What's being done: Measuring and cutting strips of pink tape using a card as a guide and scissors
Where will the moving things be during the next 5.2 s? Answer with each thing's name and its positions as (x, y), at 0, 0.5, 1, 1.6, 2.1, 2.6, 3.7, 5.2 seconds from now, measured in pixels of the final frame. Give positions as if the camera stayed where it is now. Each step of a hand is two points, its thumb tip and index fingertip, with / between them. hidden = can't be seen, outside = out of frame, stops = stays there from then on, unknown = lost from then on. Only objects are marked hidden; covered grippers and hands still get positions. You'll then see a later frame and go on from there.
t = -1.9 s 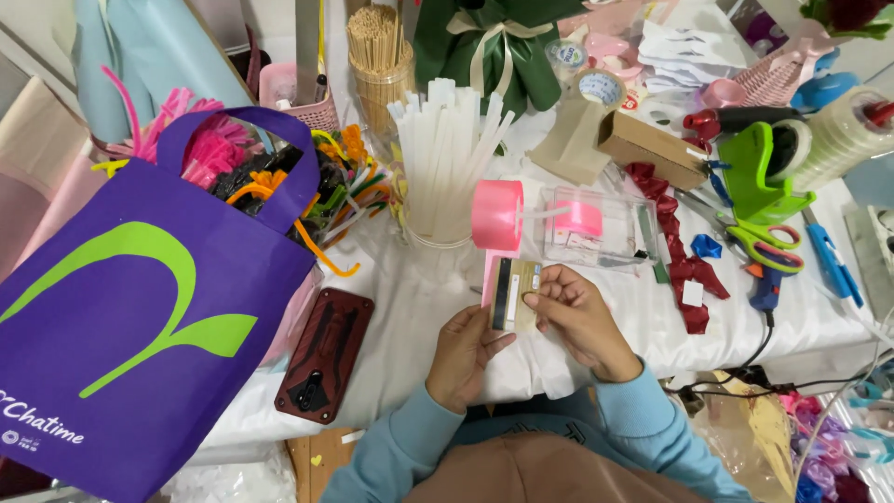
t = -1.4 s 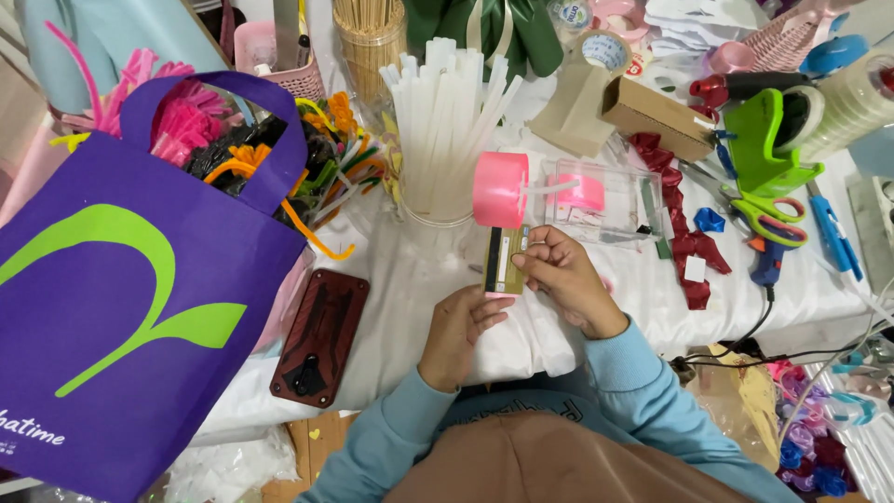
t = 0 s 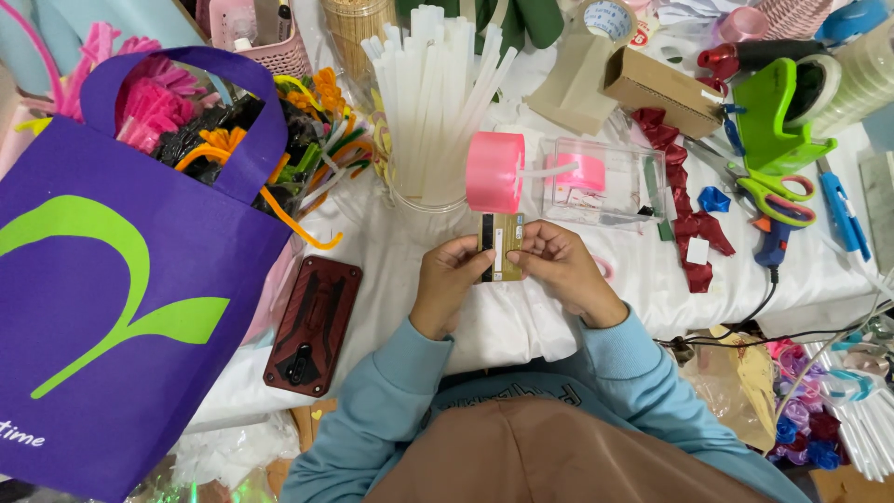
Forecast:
gold card with black stripe: (501, 247) (502, 247) (500, 246) (496, 260) (498, 263) (497, 262) (497, 264) (547, 284)
pink-handled scissors: (598, 268) (598, 268) (598, 268) (566, 279) (634, 260) (599, 237) (595, 238) (710, 240)
left hand: (500, 250)/(498, 238) (499, 249)/(496, 238) (494, 252)/(492, 242) (496, 260)/(493, 248) (488, 263)/(491, 258) (495, 263)/(495, 251) (486, 265)/(490, 259) (540, 290)/(536, 278)
right hand: (506, 256)/(509, 240) (505, 255)/(508, 238) (505, 257)/(508, 238) (581, 303)/(583, 275) (658, 280)/(637, 282) (626, 262)/(611, 257) (617, 258)/(622, 262) (572, 290)/(577, 293)

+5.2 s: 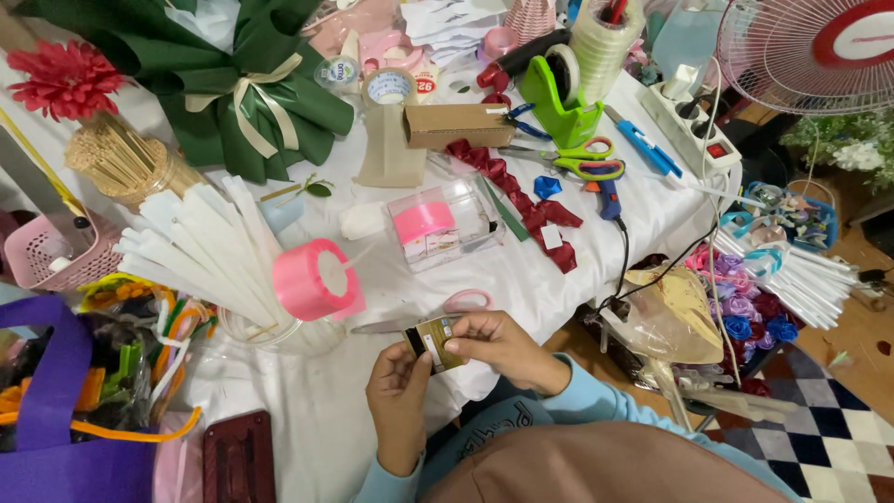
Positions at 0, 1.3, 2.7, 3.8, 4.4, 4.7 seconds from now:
gold card with black stripe: (436, 344) (386, 338) stops
cut strip of pink tape: hidden (448, 319) (468, 324) (458, 310) (441, 315) (432, 312)
short dark red ribbon piece: (562, 215) (562, 215) (541, 192) (534, 182) (455, 298) (453, 308)
left hand: (427, 356)/(419, 347) (440, 312)/(451, 303) (469, 321)/(468, 317) (455, 319)/(447, 288) (427, 303)/(437, 285) (445, 313)/(431, 283)
right hand: (446, 346)/(452, 347) (485, 295)/(478, 282) (554, 184)/(559, 177) (543, 177)/(568, 166) (457, 334)/(444, 286) (458, 344)/(443, 299)

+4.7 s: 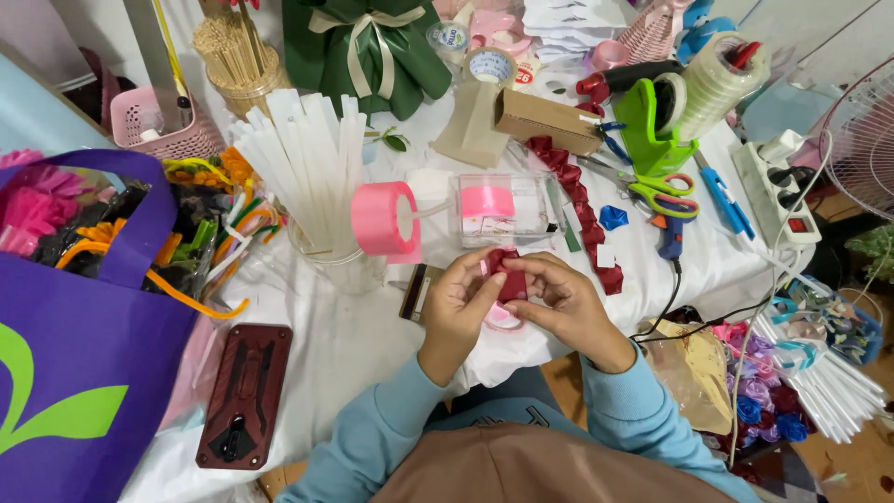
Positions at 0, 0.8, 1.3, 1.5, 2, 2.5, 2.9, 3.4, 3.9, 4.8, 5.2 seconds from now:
gold card with black stripe: (419, 292) (419, 292) (419, 292) (419, 292) (419, 292) (419, 292) (419, 292) (433, 287) (428, 298) (436, 293) (439, 282)
pink-handled scissors: (499, 316) (499, 316) (499, 316) (499, 316) (499, 316) (499, 316) (499, 316) (499, 316) (499, 316) (487, 298) (491, 294)
cut strip of pink tape: (489, 271) (486, 280) (484, 279) (483, 286) (502, 305) (482, 294) (508, 292) (516, 232) (474, 198) (487, 204) (487, 204)
short dark red ribbon piece: (507, 275) (493, 275) (492, 278) (491, 276) (506, 292) (626, 225) (627, 214) stops
left hand: (501, 275)/(497, 244) (472, 269)/(467, 248) (474, 265)/(468, 244) (473, 272)/(468, 253) (502, 281)/(500, 269) (475, 278)/(478, 270) (502, 274)/(505, 267) (444, 296)/(440, 277) (407, 306)/(412, 296) (395, 266)/(397, 258) (447, 293)/(415, 270)
right hand: (503, 309)/(503, 262) (513, 307)/(532, 279) (515, 303)/(530, 288) (514, 305)/(529, 289) (515, 289)/(517, 275) (640, 215)/(637, 215) (542, 284)/(531, 268) (528, 227)/(530, 228) (477, 213)/(491, 205) (496, 319)/(495, 289) (502, 321)/(501, 293)

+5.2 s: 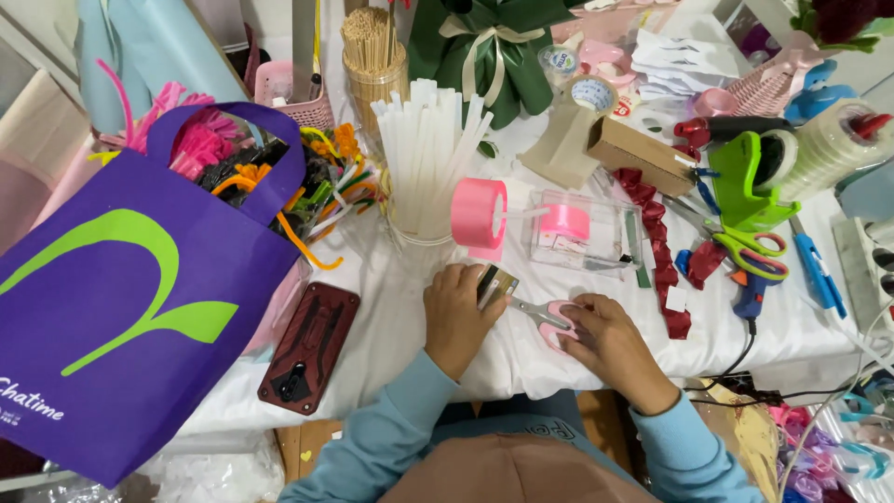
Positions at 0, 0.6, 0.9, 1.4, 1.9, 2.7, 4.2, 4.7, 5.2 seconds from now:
gold card with black stripe: (496, 289) (497, 316) (525, 322) (545, 316) (515, 310) (496, 297) (494, 299) (494, 310) (494, 317)
pink-handled scissors: (539, 314) (606, 328) (579, 303) (609, 291) (576, 286) (551, 280) (540, 278) (615, 328) (587, 303)
left hand: (511, 299)/(484, 270) (498, 322)/(495, 315) (523, 327)/(515, 329) (479, 253)/(477, 258) (483, 299)/(485, 301) (478, 318)/(483, 318) (487, 293)/(487, 280) (477, 302)/(488, 289) (477, 306)/(481, 298)
right hand: (558, 339)/(562, 311) (589, 354)/(583, 347) (536, 328)/(544, 337) (554, 315)/(567, 317) (520, 307)/(533, 314) (492, 294)/(499, 299) (469, 288)/(493, 295) (615, 361)/(614, 359) (596, 315)/(606, 327)

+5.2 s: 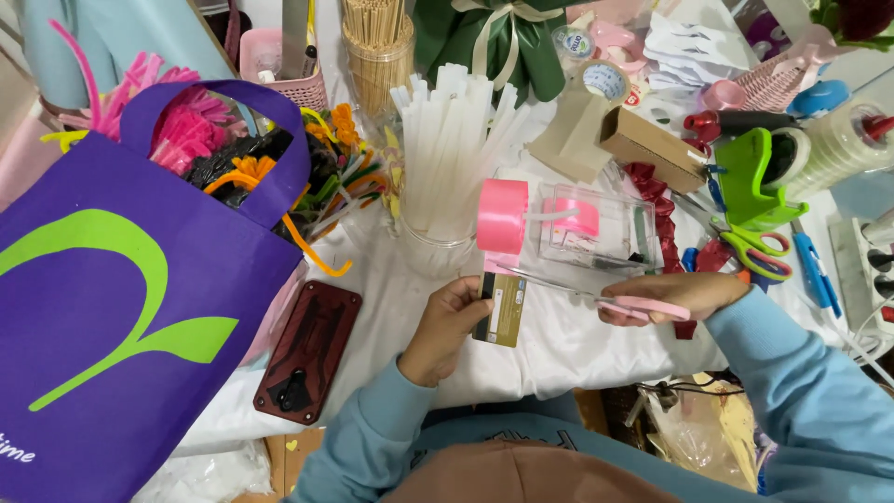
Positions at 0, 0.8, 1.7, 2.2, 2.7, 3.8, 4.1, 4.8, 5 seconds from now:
gold card with black stripe: (500, 309) (498, 310) (498, 312) (502, 315) (529, 323) (496, 303) (496, 301) (496, 299) (508, 298)
pink-handled scissors: (603, 299) (601, 294) (602, 300) (548, 308) (538, 300) stops
left hand: (492, 302)/(496, 293) (488, 303)/(496, 290) (488, 307)/(497, 296) (497, 311)/(497, 297) (524, 319)/(526, 305) (484, 301)/(480, 288) (486, 299)/(484, 285) (484, 298)/(479, 294) (493, 300)/(489, 292)
right hand: (625, 316)/(628, 326) (632, 321)/(619, 313) (628, 328)/(627, 320) (563, 336)/(569, 309) (554, 335)/(542, 310) (606, 195)/(608, 193) (556, 214)/(571, 209) (571, 225)/(563, 215) (525, 315)/(527, 272)

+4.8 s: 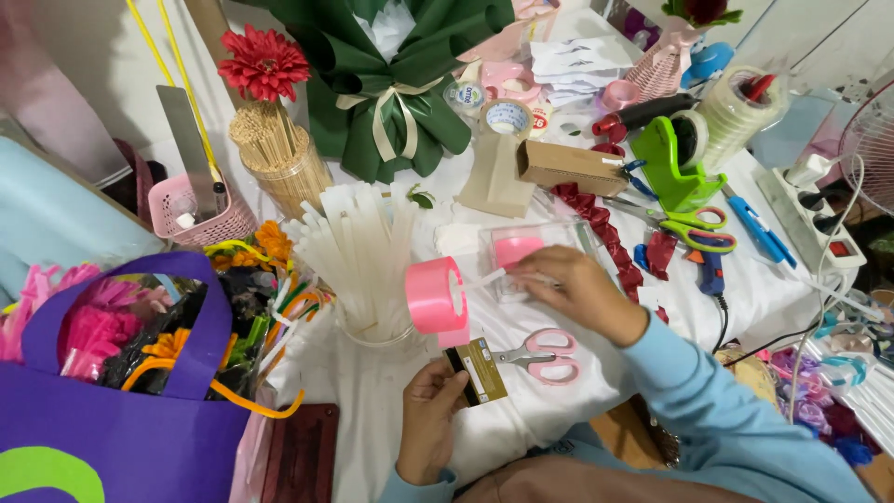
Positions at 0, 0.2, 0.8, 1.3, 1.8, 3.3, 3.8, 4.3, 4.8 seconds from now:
gold card with black stripe: (476, 372) (485, 373) (535, 376) (532, 367) (491, 370) (482, 367) (484, 368) (486, 369) (493, 365)
left hand: (464, 375)/(457, 372) (472, 377)/(466, 370) (443, 331)/(453, 333) (458, 346)/(453, 335) (468, 388)/(464, 368) (471, 382)/(465, 364) (478, 377)/(472, 370) (476, 372)/(476, 359) (486, 367)/(480, 352)
right hand: (519, 286)/(508, 276) (504, 390)/(493, 343) (537, 386)/(525, 367) (545, 363)/(543, 351) (503, 365)/(505, 356) (490, 362)/(484, 350) (490, 368)/(485, 357) (492, 368)/(484, 354) (499, 356)/(500, 348)

